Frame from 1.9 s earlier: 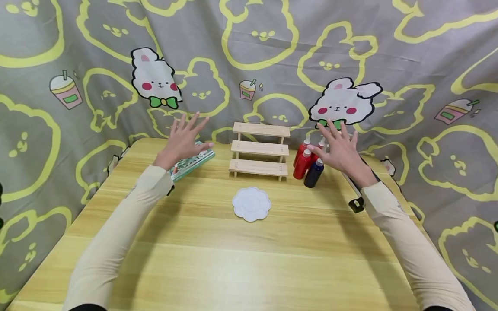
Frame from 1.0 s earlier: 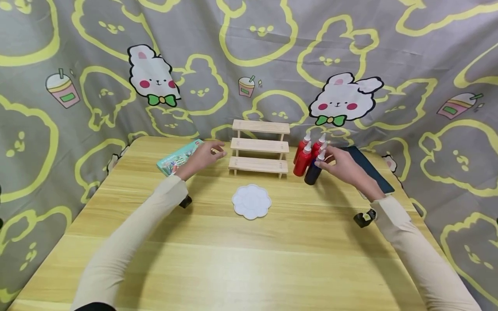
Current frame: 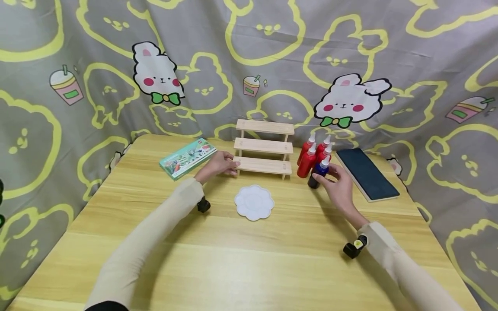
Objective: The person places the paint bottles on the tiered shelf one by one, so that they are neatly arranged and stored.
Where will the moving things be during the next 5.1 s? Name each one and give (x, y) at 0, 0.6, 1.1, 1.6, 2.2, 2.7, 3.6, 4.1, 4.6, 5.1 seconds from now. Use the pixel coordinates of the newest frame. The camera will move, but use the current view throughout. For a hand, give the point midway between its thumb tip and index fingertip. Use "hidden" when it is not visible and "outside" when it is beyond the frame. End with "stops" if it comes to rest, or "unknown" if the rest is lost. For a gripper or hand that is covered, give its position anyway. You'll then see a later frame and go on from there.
dark blue paint bottle: (318, 175) (318, 160) (285, 144) (269, 131) (258, 114) (254, 113) stops
left hand: (236, 160) (238, 160) (237, 161) (238, 161) (238, 161) (238, 162) (237, 161) (227, 155) (238, 141) (240, 142)
right hand: (321, 169) (322, 154) (291, 134) (271, 123) (259, 106) (254, 104) (253, 105) (252, 106) (252, 107) (256, 109)

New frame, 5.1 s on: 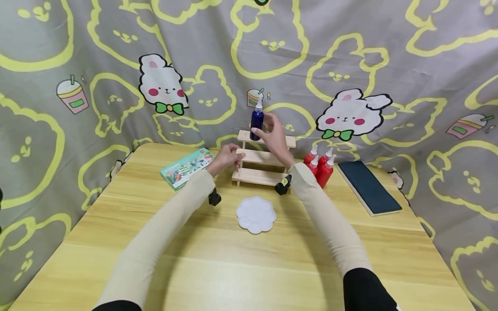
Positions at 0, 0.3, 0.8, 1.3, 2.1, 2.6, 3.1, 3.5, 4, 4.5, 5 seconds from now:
red paint bottle: (324, 175) (324, 175) (324, 175) (324, 175) (324, 175) (325, 175) (326, 175) (343, 165) (347, 140) (314, 127) (290, 125)
right hand: (260, 119) (273, 126) (299, 138) (321, 146) (337, 157) (330, 171) (327, 171) (344, 162) (352, 133) (318, 120) (287, 119)

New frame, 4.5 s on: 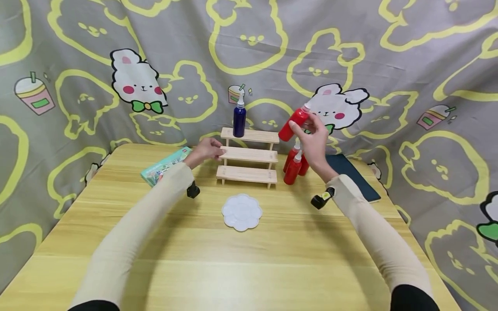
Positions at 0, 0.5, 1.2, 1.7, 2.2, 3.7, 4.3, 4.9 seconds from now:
red paint bottle: (294, 124) (271, 122) (265, 122) stops
right hand: (299, 115) (269, 115) (264, 116) (263, 116) (262, 116) (292, 124) (307, 142) (307, 154)

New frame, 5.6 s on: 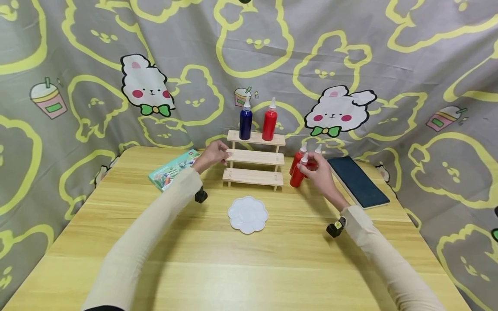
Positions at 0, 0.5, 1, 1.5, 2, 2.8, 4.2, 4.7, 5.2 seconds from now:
red paint bottle: (298, 174) (298, 173) (297, 176) (296, 161) (281, 155) (252, 145) (247, 144) stops
right hand: (302, 163) (302, 171) (299, 173) (295, 159) (280, 150) (251, 142) (248, 146) (248, 147) (263, 143)

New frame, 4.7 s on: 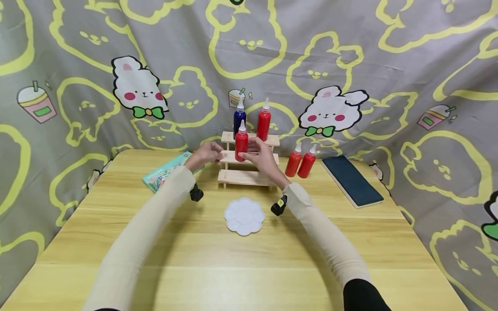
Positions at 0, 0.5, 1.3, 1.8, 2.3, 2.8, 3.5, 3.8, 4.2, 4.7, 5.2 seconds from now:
red paint bottle: (307, 164) (307, 164) (307, 164) (307, 164) (307, 164) (306, 164) (308, 168) (312, 159) (310, 148) (297, 146) (277, 147)
right hand: (242, 148) (258, 144) (296, 142) (316, 149) (320, 152) (306, 161) (310, 164) (313, 157) (312, 141) (300, 136) (278, 138)

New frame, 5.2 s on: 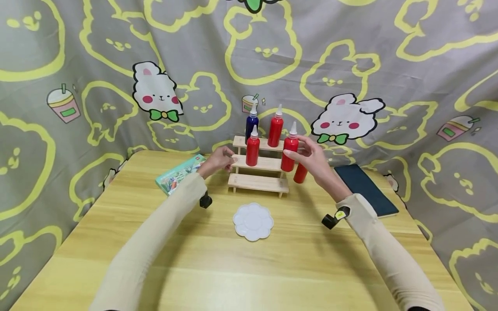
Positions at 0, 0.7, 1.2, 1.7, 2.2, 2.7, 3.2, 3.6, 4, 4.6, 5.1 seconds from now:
red paint bottle: (289, 153) (279, 152) stops
right hand: (290, 143) (280, 144) (278, 144) (276, 144) (280, 153) (307, 150) (310, 152) (310, 157) (306, 162) (303, 164) (304, 172)

